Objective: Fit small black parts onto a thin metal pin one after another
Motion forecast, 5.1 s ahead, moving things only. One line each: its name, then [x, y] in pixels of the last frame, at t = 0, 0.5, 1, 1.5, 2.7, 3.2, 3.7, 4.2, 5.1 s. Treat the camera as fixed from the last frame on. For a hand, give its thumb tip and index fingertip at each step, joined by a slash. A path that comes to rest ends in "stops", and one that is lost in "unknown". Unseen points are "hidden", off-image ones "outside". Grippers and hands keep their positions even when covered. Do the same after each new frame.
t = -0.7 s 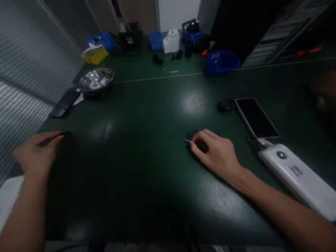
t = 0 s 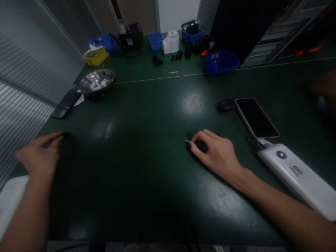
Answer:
black-handled metal pin tool: [200, 145] [200, 145] [199, 146] [197, 149] [195, 150] [198, 148] [200, 144] stops
small black plastic part: hidden [65, 135] [135, 136] [173, 146] [179, 149] [176, 149] [166, 143] [61, 135] [61, 136]
right hand: [193, 143]/[194, 144] [193, 143]/[194, 144] [192, 144]/[193, 144] [190, 149]/[190, 149] [188, 150]/[188, 150] [191, 145]/[193, 146] [193, 143]/[195, 144] stops

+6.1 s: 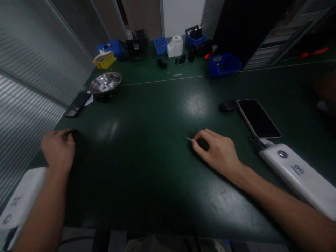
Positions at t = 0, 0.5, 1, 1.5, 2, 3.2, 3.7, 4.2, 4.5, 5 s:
black-handled metal pin tool: [201, 143] [201, 143] [201, 143] [201, 144] [201, 143] [199, 147] [199, 148] [195, 152] [195, 151] [196, 148]
small black plastic part: [73, 133] [73, 132] [76, 132] [76, 133] [74, 132] [177, 144] [178, 145] stops
left hand: [75, 134]/[72, 129] [73, 131]/[70, 130] [74, 130]/[70, 130] [75, 132]/[70, 132] [75, 132]/[71, 133] [177, 149]/[177, 148] [177, 149]/[182, 143] [178, 151]/[184, 147] [177, 151]/[184, 145] [174, 151]/[185, 142]
right hand: [194, 141]/[196, 142] [195, 142]/[196, 142] [194, 141]/[196, 142] [194, 141]/[196, 142] [194, 142]/[196, 142] [192, 146]/[193, 147] [192, 147]/[192, 147] [188, 151]/[188, 150] [189, 150]/[188, 149] [190, 147]/[190, 147]

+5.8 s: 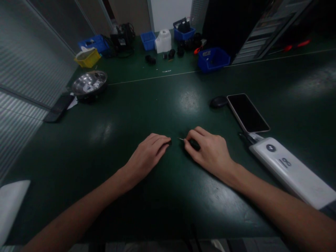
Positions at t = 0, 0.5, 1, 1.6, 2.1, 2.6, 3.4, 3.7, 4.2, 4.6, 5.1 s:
black-handled metal pin tool: [193, 143] [192, 143] [192, 143] [192, 143] [192, 143] [192, 144] [190, 146] stops
small black plastic part: [169, 142] [58, 140] [58, 139] [57, 138] [57, 139] [153, 140] [170, 144] [170, 146] [170, 147] [171, 148] [173, 148]
left hand: [166, 148]/[172, 140] [64, 138]/[53, 133] unknown
right hand: [186, 141]/[188, 142] [186, 141]/[188, 142] [186, 141]/[188, 143] [186, 141]/[188, 142] [186, 141]/[188, 143] [186, 142]/[187, 143] [183, 146]/[184, 145] [182, 147]/[182, 146] [181, 148]/[181, 147] stops

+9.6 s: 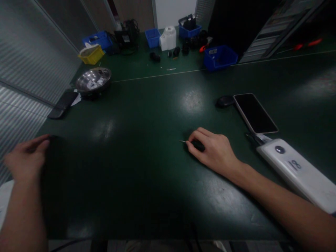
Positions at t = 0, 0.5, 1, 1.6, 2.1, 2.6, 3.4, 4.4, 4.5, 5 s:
small black plastic part: hidden [53, 139] [98, 141] [177, 146] [173, 145] [175, 146] [178, 148] [114, 129] [84, 131] [74, 134]

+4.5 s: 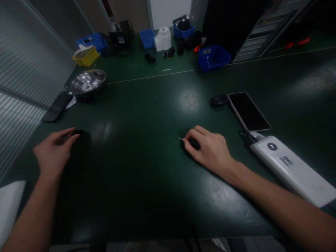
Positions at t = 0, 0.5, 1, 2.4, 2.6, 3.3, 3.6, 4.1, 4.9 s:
black-handled metal pin tool: [193, 143] [193, 143] [193, 143] [192, 144] [191, 144] [191, 146] [189, 148] [190, 145] [194, 141]
small black plastic part: [79, 134] [68, 137] [58, 141] [171, 141] [170, 141] [173, 144] [174, 146] [174, 143] [173, 142]
right hand: [186, 141]/[188, 141] [185, 140]/[188, 141] [185, 141]/[188, 141] [185, 141]/[186, 141] [184, 142]/[185, 142] [183, 145]/[183, 145] [182, 147]/[181, 147] [182, 145]/[182, 145] [187, 139]/[189, 139]

